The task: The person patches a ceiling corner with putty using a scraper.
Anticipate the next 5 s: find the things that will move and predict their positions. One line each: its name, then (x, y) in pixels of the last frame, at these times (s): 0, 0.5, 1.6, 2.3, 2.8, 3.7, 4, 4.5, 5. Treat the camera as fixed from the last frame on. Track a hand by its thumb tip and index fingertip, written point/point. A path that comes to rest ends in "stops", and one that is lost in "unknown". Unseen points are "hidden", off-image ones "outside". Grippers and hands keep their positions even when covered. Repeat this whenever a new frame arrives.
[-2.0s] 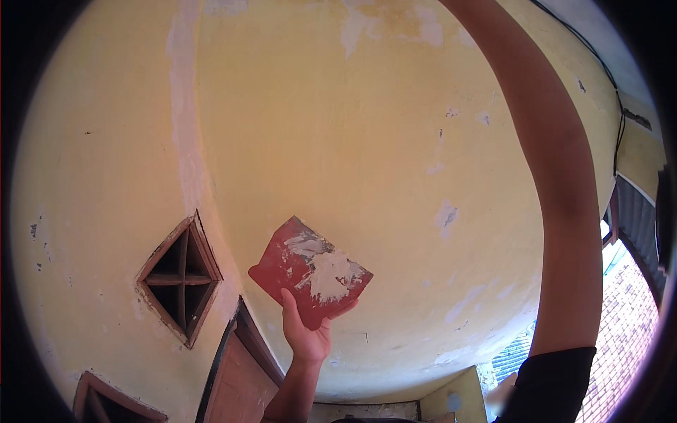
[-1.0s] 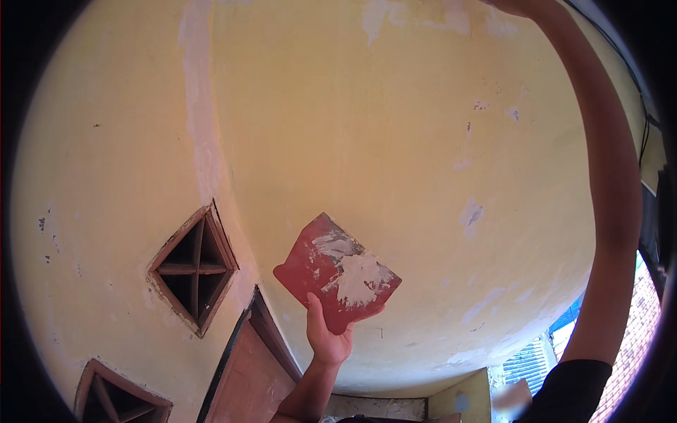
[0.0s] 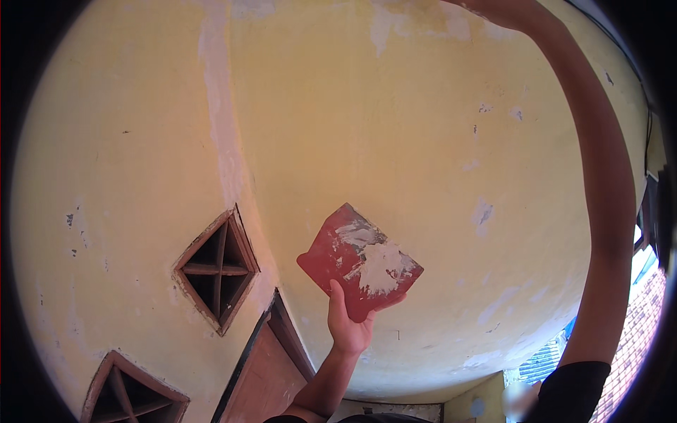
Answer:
red plastic putty spreader: (366, 261) (373, 259) (342, 292) (353, 321) (354, 323) (322, 319) (317, 312) (305, 314) (320, 304)
metal putty knife with yellow and black handle: (465, 4) (492, 20) (472, 101) (398, 329) (388, 321) outside outside (342, 13) (344, 29)
right hand: outside (513, 29)/(499, 18) (498, 133)/(482, 103) (406, 331)/(397, 333) (394, 321)/(385, 321) (375, 1)/outside (357, 3)/outside (352, 20)/(348, 11) (355, 37)/(352, 28)

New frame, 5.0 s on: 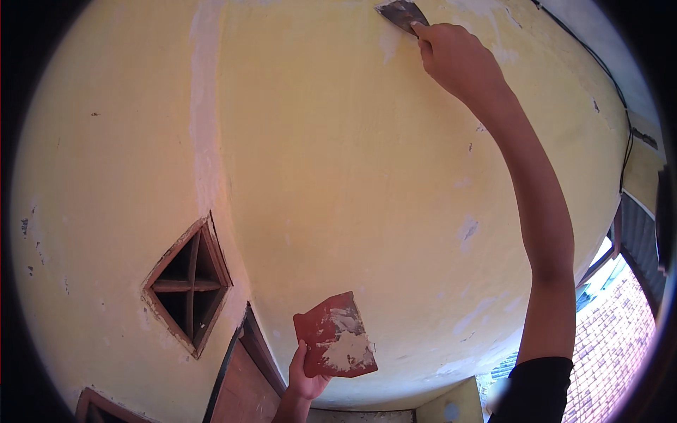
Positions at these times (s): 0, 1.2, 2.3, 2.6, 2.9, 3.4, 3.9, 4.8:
red plastic putty spreader: (335, 336) (327, 333) (315, 350) (324, 339) (331, 330) (334, 294) (351, 301) (367, 311)
metal putty knife with yellow and black handle: (415, 24) hidden (349, 19) (356, 23) (397, 13) hidden hidden (396, 301)
left hand: (298, 342)/(324, 330) (290, 337)/(316, 328) (281, 352)/(305, 343) (289, 342)/(314, 333) (295, 331)/(321, 323) (291, 301)/(322, 286) (307, 308)/(337, 293) (347, 326)/(358, 313)
right hand: (429, 37)/(421, 27) (347, 19)/(343, 16) (363, 22)/(359, 12) (368, 30)/(366, 17) (411, 16)/(413, 6) outside outside (392, 318)/(388, 309)

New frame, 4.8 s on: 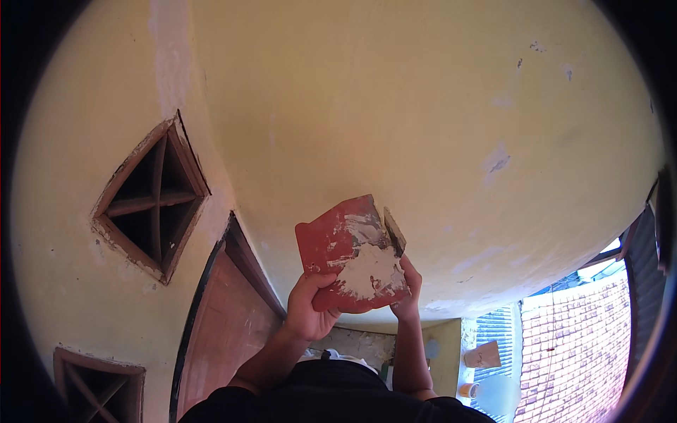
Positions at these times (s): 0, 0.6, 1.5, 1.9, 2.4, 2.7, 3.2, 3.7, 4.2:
red plastic putty spreader: (353, 255) (363, 253) (347, 247) (331, 253) (324, 259) (322, 268) (323, 271) (337, 274) (346, 275)
metal putty knife with yellow and black handle: (398, 243) (395, 256) (398, 262) (391, 264) (380, 274) (383, 281) (383, 294) stops
left hand: (320, 275)/(340, 255) (339, 272)/(355, 253) (324, 268)/(337, 247) (313, 275)/(318, 255) (311, 276)/(313, 261) (308, 283)/(310, 270) (303, 282)/(309, 266) (318, 280)/(323, 267) (332, 266)/(338, 267)
right hand: (388, 269)/(385, 252) (383, 280)/(383, 265) (403, 268)/(388, 275) (396, 271)/(390, 263) (387, 281)/(382, 274) (392, 284)/(385, 285) (394, 291)/(387, 301) (400, 294)/(395, 302) (394, 294)/(390, 303)

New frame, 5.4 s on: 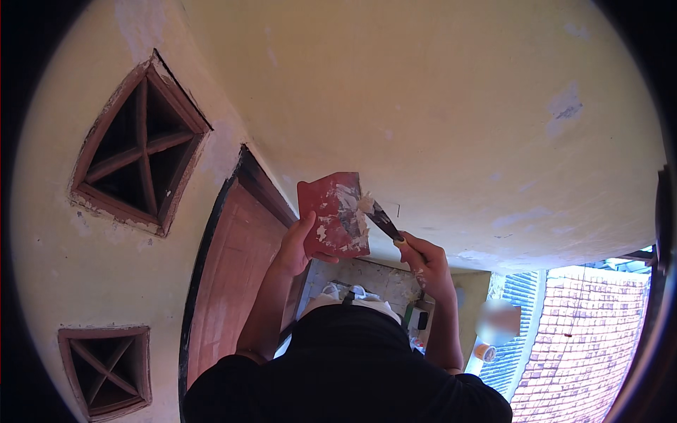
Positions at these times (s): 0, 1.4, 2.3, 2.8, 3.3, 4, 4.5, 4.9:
red plastic putty spreader: (334, 215) (295, 211) (288, 217) (291, 221) (293, 225) (262, 256) (198, 363) hidden
metal putty knife with yellow and black handle: (394, 234) (357, 256) (369, 265) (353, 275) (346, 277) (498, 263) hidden hidden
left hand: (308, 212)/(328, 212) (270, 223)/(292, 211) (266, 232)/(279, 218) (274, 238)/(288, 225) (273, 236)/(290, 228) (216, 253)/(245, 241) (87, 308)/(133, 280) unknown
right hand: (402, 248)/(397, 243) (366, 278)/(365, 255) (384, 274)/(372, 275) (367, 277)/(356, 282) (359, 279)/(350, 291) (527, 317)/(483, 279) unknown

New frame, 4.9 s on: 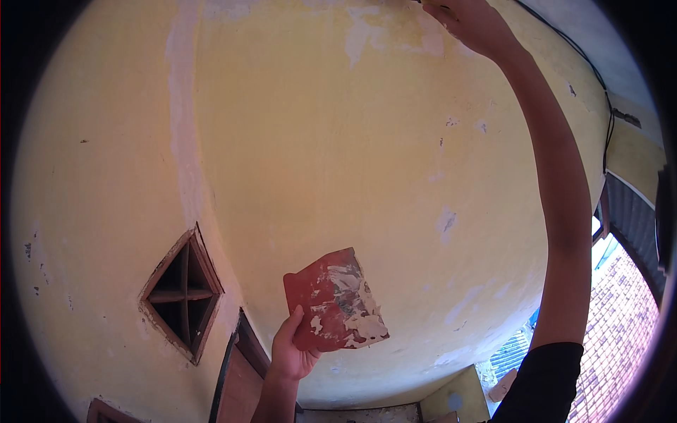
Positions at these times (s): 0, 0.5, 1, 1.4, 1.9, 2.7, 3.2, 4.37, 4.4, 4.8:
red plastic putty spreader: (334, 302) (347, 293) (355, 287) (360, 282) (367, 277) (348, 302) (350, 301) (349, 304) (349, 304) (340, 301)
metal putty knife with yellow and black handle: (429, 4) (448, 9) hidden hidden hidden (419, 36) (371, 43) hidden hidden (461, 39)
left hand: (294, 309)/(318, 297) (306, 302)/(330, 291) unknown
right hand: (434, 5)/outside (451, 9)/outside (460, 17)/(448, 5) (439, 16)/(429, 10) (443, 7)/outside (442, 44)/(431, 33) (395, 55)/(391, 47) outside outside (433, 5)/(439, 25)

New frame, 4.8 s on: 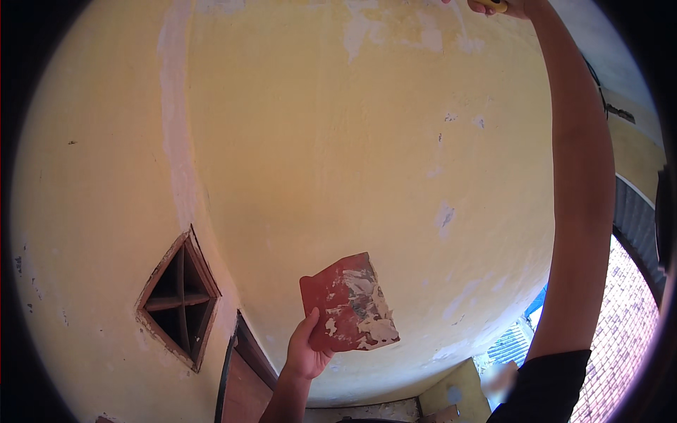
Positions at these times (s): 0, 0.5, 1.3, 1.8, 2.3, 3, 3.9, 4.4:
metal putty knife with yellow and black handle: (489, 4) (480, 3) outside (457, 7) (460, 5) hidden outside hidden
right hand: outside outside/(479, 5) outside outside/(474, 15) outside/(456, 4) outside outside outside

